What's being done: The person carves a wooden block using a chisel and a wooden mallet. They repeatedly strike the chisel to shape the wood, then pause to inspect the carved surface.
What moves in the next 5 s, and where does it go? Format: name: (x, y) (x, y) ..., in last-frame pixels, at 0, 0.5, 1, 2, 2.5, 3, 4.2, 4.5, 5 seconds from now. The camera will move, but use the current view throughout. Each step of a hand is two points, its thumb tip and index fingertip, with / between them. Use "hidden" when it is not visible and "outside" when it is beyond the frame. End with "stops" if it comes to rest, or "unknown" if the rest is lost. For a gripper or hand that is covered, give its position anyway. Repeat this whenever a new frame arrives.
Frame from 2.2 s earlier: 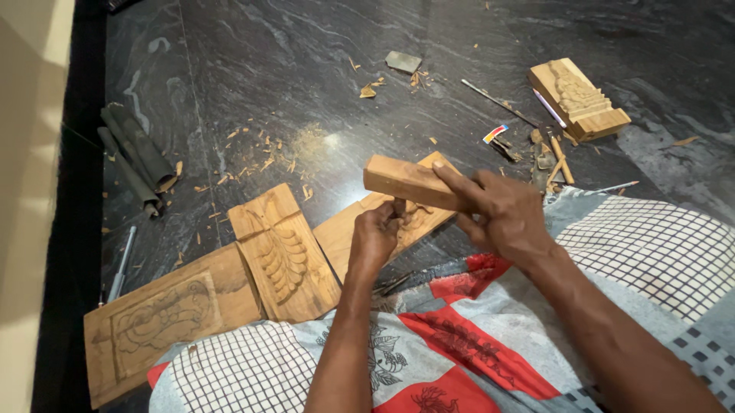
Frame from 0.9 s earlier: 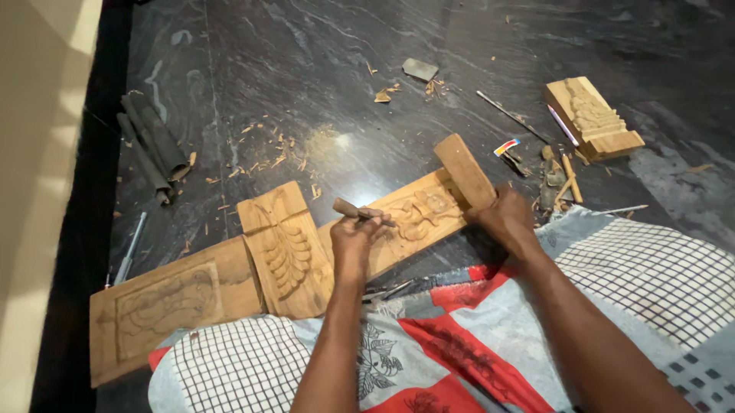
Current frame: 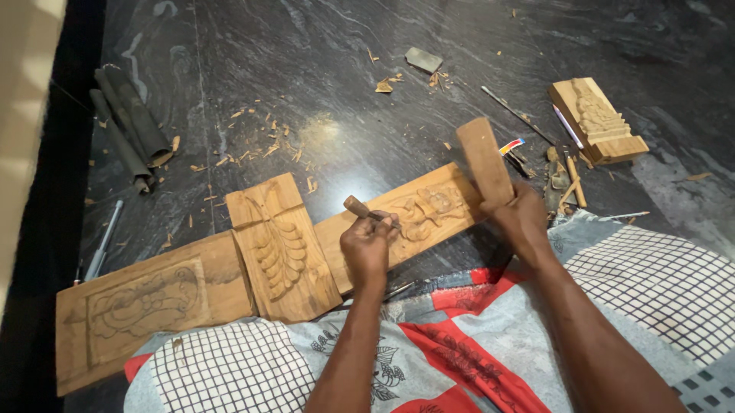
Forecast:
wooden block mallet: (487, 166) (492, 148) (402, 124) (372, 158) (367, 165) (388, 175) (376, 167) (380, 174) (381, 175)
wood-handled chisel: (367, 213) (371, 212) (375, 211) (377, 211) (378, 212) (386, 210) stops
right hand: (485, 205)/(492, 190) (485, 197)/(504, 174) (442, 171)/(425, 97) (409, 171)/(365, 133) (403, 171)/(362, 143) (422, 177)/(388, 155) (414, 174)/(376, 145) (414, 171)/(377, 154) (411, 173)/(374, 154)

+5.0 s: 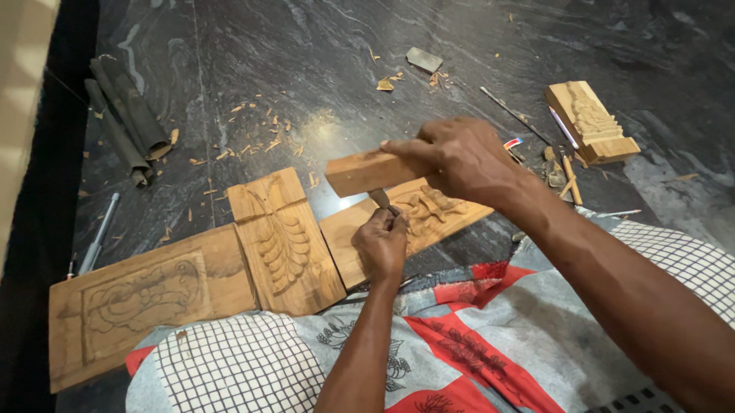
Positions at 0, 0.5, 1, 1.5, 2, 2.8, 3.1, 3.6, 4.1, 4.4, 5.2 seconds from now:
wooden block mallet: (387, 169) (397, 136) (390, 122) (383, 156) (385, 154) (402, 134) (374, 171) (354, 170) (366, 185) (405, 160) (481, 176)
wood-handled chisel: (385, 204) (378, 204) (384, 201) (382, 200) (384, 202) (382, 205) (383, 207) (381, 209) (385, 213) (389, 214) (379, 225)
right hand: (416, 168)/(382, 148) (434, 163)/(408, 115) (431, 148)/(405, 94) (413, 160)/(382, 132) (423, 166)/(388, 132) (443, 169)/(421, 107) (402, 167)/(368, 148) (389, 174)/(356, 148) (399, 177)/(362, 165) (446, 186)/(420, 138) (496, 221)/(510, 167)

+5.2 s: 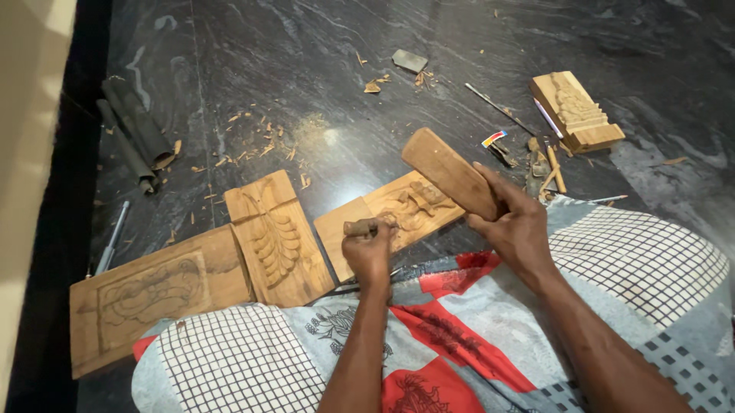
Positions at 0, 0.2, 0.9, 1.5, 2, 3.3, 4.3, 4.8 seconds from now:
wooden block mallet: (454, 176) (455, 175) (358, 165) (343, 198) (349, 201) (354, 197) (353, 163) (366, 167)
wood-handled chisel: (366, 227) (368, 227) (374, 225) (372, 223) (376, 223) (378, 221) (381, 214) (375, 214)
right hand: (471, 218)/(480, 166) (471, 218)/(481, 165) (406, 188)/(373, 138) (370, 194)/(341, 180) (376, 193)/(341, 185) (386, 187)/(347, 178) (397, 181)/(360, 142) (406, 185)/(370, 147)

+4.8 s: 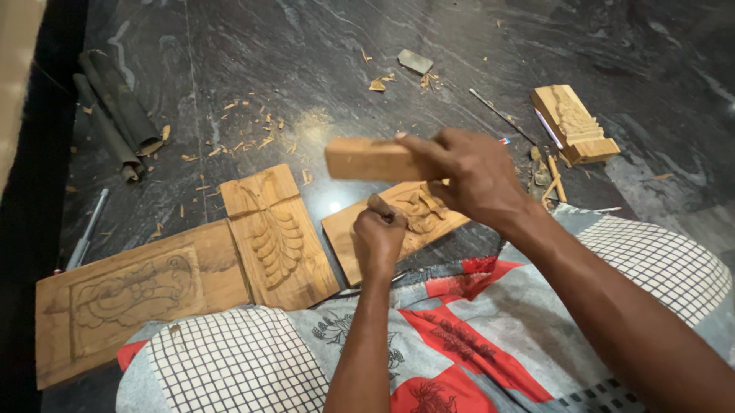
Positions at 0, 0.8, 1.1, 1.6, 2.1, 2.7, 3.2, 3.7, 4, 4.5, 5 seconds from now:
wooden block mallet: (390, 159) (392, 178) (394, 177) (454, 170) (497, 156) (516, 170) (509, 170) (457, 195) (476, 189) (502, 174) (491, 178)
wood-handled chisel: (385, 210) (390, 211) (387, 210) (305, 206) (376, 212) (378, 206) (380, 207) (407, 212) (408, 213) (374, 209) (378, 209)
narrow plank with carved figure: (410, 220) (410, 220) (410, 220) (397, 221) (435, 216) stops
left hand: (395, 206)/(387, 218) (404, 208)/(399, 213) (396, 205)/(393, 221) (323, 203)/(319, 202) (395, 215)/(396, 215) (394, 209)/(396, 212) (394, 213)/(395, 215) (417, 211)/(418, 203) (397, 219)/(402, 209) (393, 214)/(393, 217) (395, 213)/(395, 215)
right hand: (428, 181)/(399, 139) (427, 187)/(395, 155) (432, 195)/(403, 156) (460, 211)/(481, 189) (486, 201)/(501, 184) (497, 219)/(516, 198) (494, 218)/(514, 200) (482, 221)/(481, 182) (493, 226)/(504, 173) (491, 223)/(531, 165) (485, 228)/(520, 167)

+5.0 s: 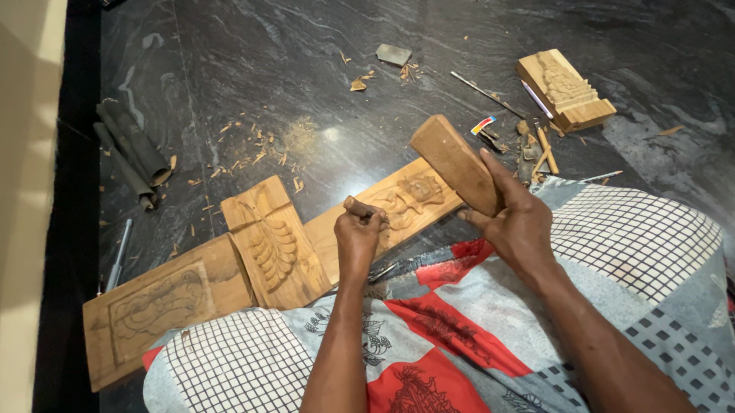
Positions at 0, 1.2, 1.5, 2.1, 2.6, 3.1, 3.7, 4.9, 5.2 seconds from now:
wooden block mallet: (457, 166) (438, 174) (422, 190) (461, 162) (456, 164) (452, 168) (417, 187) (448, 172) (445, 174)
wood-handled chisel: (364, 210) (392, 206) (398, 209) (359, 211) (365, 210) (372, 210) (395, 208) (367, 215) (366, 214)
left hand: (381, 212)/(382, 214) (392, 216)/(391, 206) (393, 217)/(396, 207) (377, 212)/(379, 214) (381, 215)/(381, 215) (384, 215)/(382, 215) (396, 214)/(397, 203) (383, 217)/(378, 218) (383, 217)/(381, 218)
right hand: (459, 218)/(485, 151) (448, 219)/(460, 161) (452, 223)/(445, 175) (461, 214)/(489, 148) (459, 216)/(484, 149) (455, 220)/(479, 152) (447, 217)/(435, 173) (454, 224)/(472, 157) (454, 227)/(469, 161)

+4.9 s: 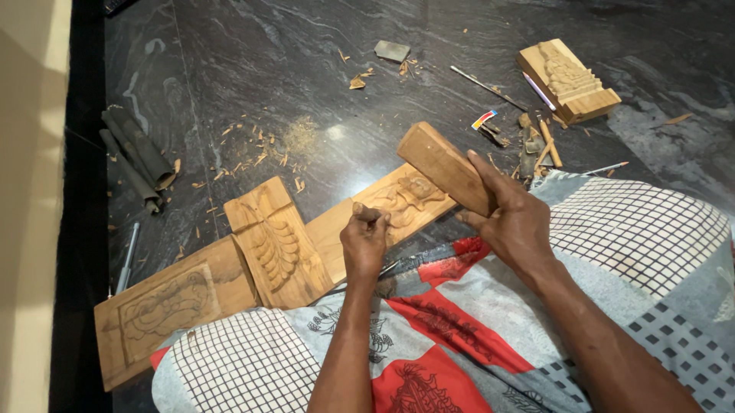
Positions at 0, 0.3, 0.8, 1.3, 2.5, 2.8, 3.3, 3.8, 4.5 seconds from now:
wooden block mallet: (448, 169) (445, 171) (438, 172) (406, 184) (438, 174) (434, 175) (406, 192) (446, 169) (440, 175)
wood-handled chisel: (369, 215) (369, 214) (376, 211) (386, 207) (378, 210) (380, 209) (388, 210) (374, 210) (379, 209)
right hand: (456, 222)/(472, 153) (456, 224)/(469, 157) (450, 222)/(462, 156) (442, 210)/(430, 169) (454, 223)/(465, 159) (447, 222)/(460, 156) (444, 212)/(428, 173) (461, 220)/(474, 153) (458, 222)/(465, 157)

